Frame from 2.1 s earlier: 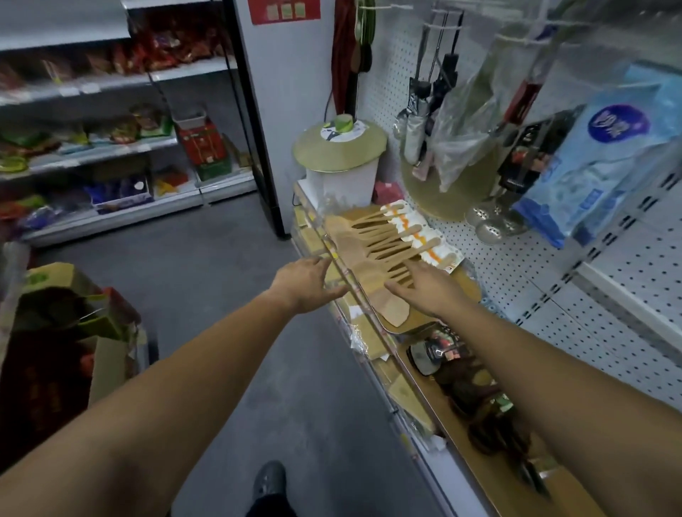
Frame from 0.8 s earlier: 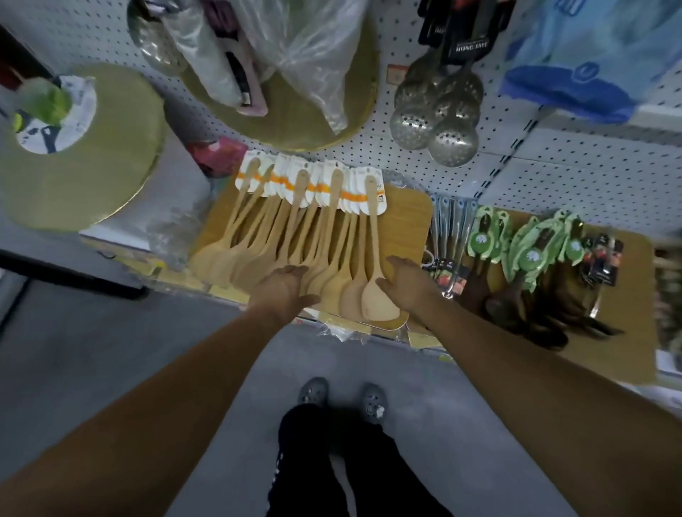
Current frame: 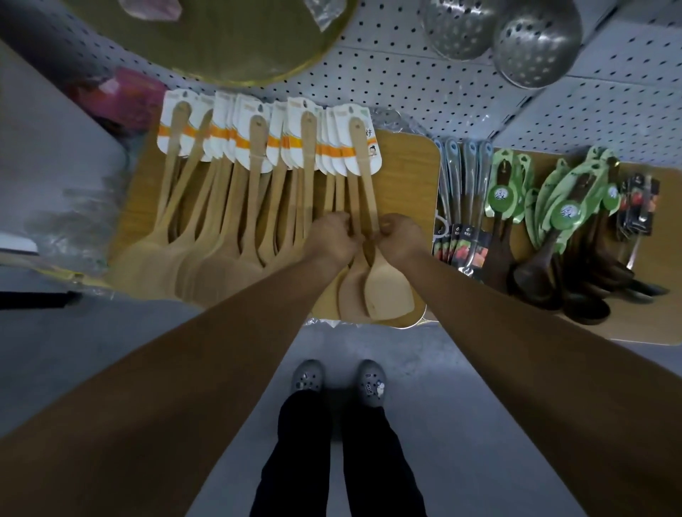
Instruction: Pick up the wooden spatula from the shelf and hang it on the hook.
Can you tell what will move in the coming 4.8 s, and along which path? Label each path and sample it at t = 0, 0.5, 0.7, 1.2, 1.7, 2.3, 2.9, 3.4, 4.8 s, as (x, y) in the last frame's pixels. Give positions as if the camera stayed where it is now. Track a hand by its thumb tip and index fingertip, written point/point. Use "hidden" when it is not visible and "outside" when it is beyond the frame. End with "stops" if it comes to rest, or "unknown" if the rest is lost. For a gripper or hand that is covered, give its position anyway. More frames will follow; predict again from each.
wooden spatula with card label: (373, 219) (376, 228) (399, 228) (486, 290) outside outside outside outside outside
wooden spatula with card label: (355, 219) (362, 225) (365, 227) (394, 259) (537, 409) outside outside outside outside
left hand: (362, 237)/(357, 237) (364, 236)/(356, 230) (358, 245)/(355, 239) (375, 303)/(375, 270) (504, 434)/(519, 397) outside outside outside outside
right hand: (379, 235)/(376, 225) (375, 246)/(378, 238) (389, 261)/(396, 251) (465, 339)/(470, 320) outside outside outside outside outside

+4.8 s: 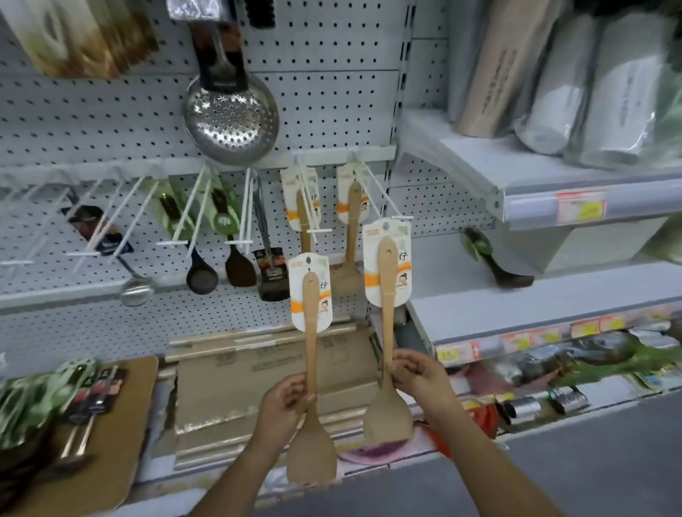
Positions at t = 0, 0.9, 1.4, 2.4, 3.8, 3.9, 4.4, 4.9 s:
wooden spatula with card label: (388, 333) (390, 329) (371, 271) (360, 243) (353, 233) stops
wooden spatula with card label: (311, 368) (312, 341) (292, 356) (305, 352) (323, 342) (324, 343) (326, 353) (325, 350)
left hand: (312, 400)/(312, 380) (315, 378)/(312, 360) (296, 393)/(293, 376) (306, 383)/(307, 368) (323, 377)/(321, 364) (325, 380)/(322, 367) (329, 392)/(327, 378) (327, 388)/(324, 372)
right hand: (391, 370)/(388, 364) (394, 362)/(391, 356) (376, 293)/(371, 289) (374, 275)/(373, 273) (329, 281)/(328, 269) (330, 283)/(329, 272) (333, 295)/(330, 282) (329, 288)/(327, 277)

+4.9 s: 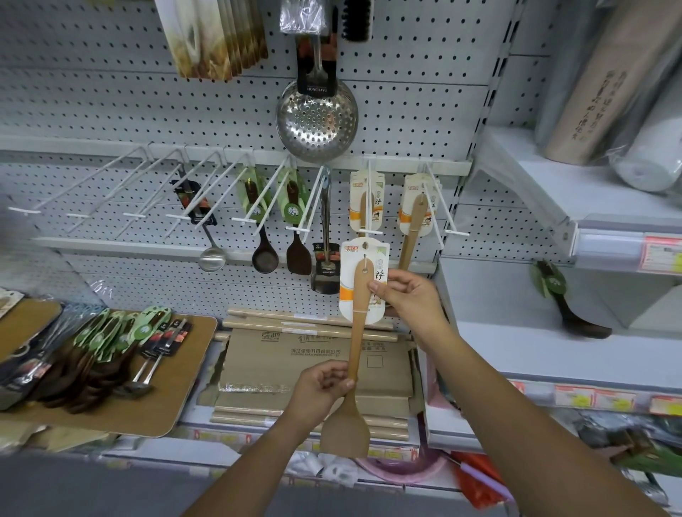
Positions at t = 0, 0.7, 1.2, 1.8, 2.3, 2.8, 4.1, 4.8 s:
wooden spatula with card label: (356, 346) (355, 337) (355, 340) (357, 317) (362, 259) (361, 245) hidden hidden
left hand: (351, 383)/(352, 368) (351, 374)/(352, 361) (351, 380)/(352, 367) (350, 348)/(356, 341) (358, 294)/(358, 289) (354, 286)/(356, 276) outside outside
right hand: (370, 287)/(371, 277) (371, 279)/(371, 270) (371, 282)/(371, 272) (368, 254)/(374, 250) (379, 218)/(376, 219) (387, 233)/(393, 240) outside outside

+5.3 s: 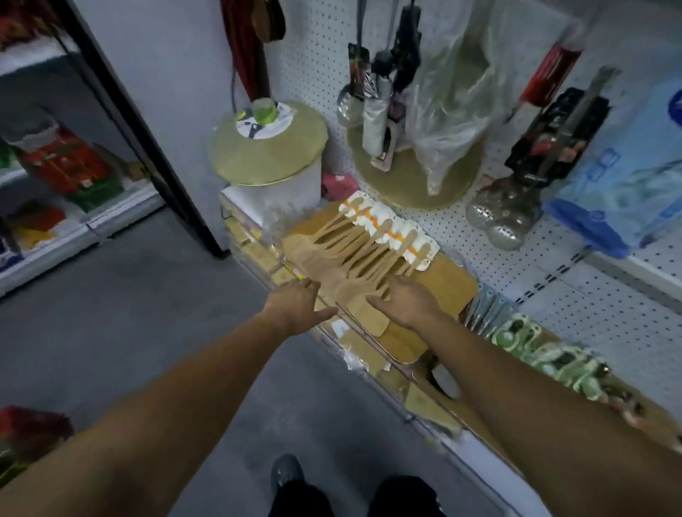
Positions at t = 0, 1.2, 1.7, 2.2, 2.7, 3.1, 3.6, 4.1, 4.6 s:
pale wooden spatula with card label: (396, 281) (400, 282) (408, 294) (433, 332) (504, 497) outside outside outside hidden
pale wooden spatula with card label: hidden (392, 274) (395, 280) (404, 306) (470, 409) outside outside outside outside
left hand: (337, 306)/(317, 280) (381, 278)/(386, 282) (392, 284)/(394, 281) (393, 315)/(401, 306) (438, 416)/(459, 406) outside outside outside outside
right hand: (367, 294)/(387, 278) (399, 286)/(407, 290) (401, 300)/(406, 299) (415, 345)/(421, 342) (473, 503)/(482, 500) outside outside outside unknown

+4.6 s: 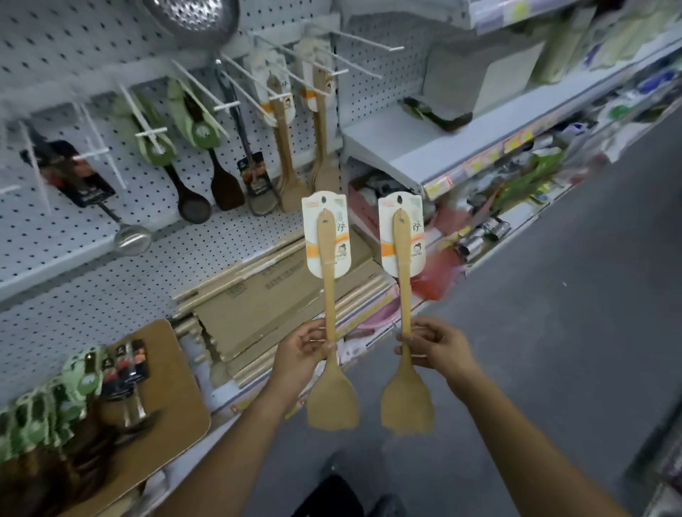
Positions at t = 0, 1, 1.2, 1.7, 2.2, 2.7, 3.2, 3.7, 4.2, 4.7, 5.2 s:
pale wooden spatula with card label: (406, 312) (410, 210) (416, 200) (406, 188) (408, 182) (395, 180) (400, 182) (379, 158) (349, 143) (331, 106) (331, 106)
pale wooden spatula with card label: (330, 311) (395, 198) (412, 190) (409, 187) (405, 183) (392, 189) (393, 181) (389, 180) (380, 178) (402, 168) (434, 143)
left hand: (333, 345)/(329, 323) (372, 258)/(359, 243) (382, 254)/(369, 241) (379, 252)/(364, 238) (377, 248)/(363, 234) (366, 252)/(353, 239) (368, 246)/(352, 232) (365, 246)/(350, 232) (361, 248)/(348, 234) (382, 238)/(372, 225) (391, 233)/(385, 226)
right hand: (406, 337)/(405, 328) (421, 225)/(416, 218) (430, 213)/(425, 206) (422, 202)/(416, 192) (425, 201)/(417, 193) (414, 201)/(406, 192) (418, 201)/(409, 193) (395, 168)/(387, 164) (368, 166)/(365, 163) (361, 129)/(351, 128) (369, 140)/(359, 130)

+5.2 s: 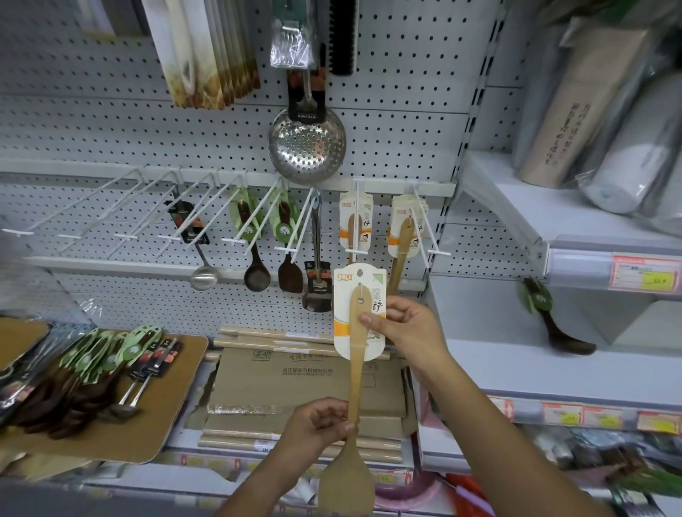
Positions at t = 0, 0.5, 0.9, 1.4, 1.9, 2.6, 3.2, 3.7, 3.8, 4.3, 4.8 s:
pale wooden spatula with card label: (355, 390) (344, 374) (342, 315) (341, 272) (334, 252) (326, 272) hidden hidden hidden hidden hidden
left hand: (352, 428)/(353, 415) (344, 408)/(347, 395) (346, 355)/(348, 345) (340, 318)/(348, 311) (334, 312)/(335, 296) (107, 403)/(74, 389) outside outside outside outside outside
right hand: (364, 321)/(365, 304) (356, 296)/(356, 290) (358, 262)/(361, 264) (358, 236)/(360, 243) (360, 268)/(371, 271) (125, 383)/(141, 352) outside outside outside outside outside

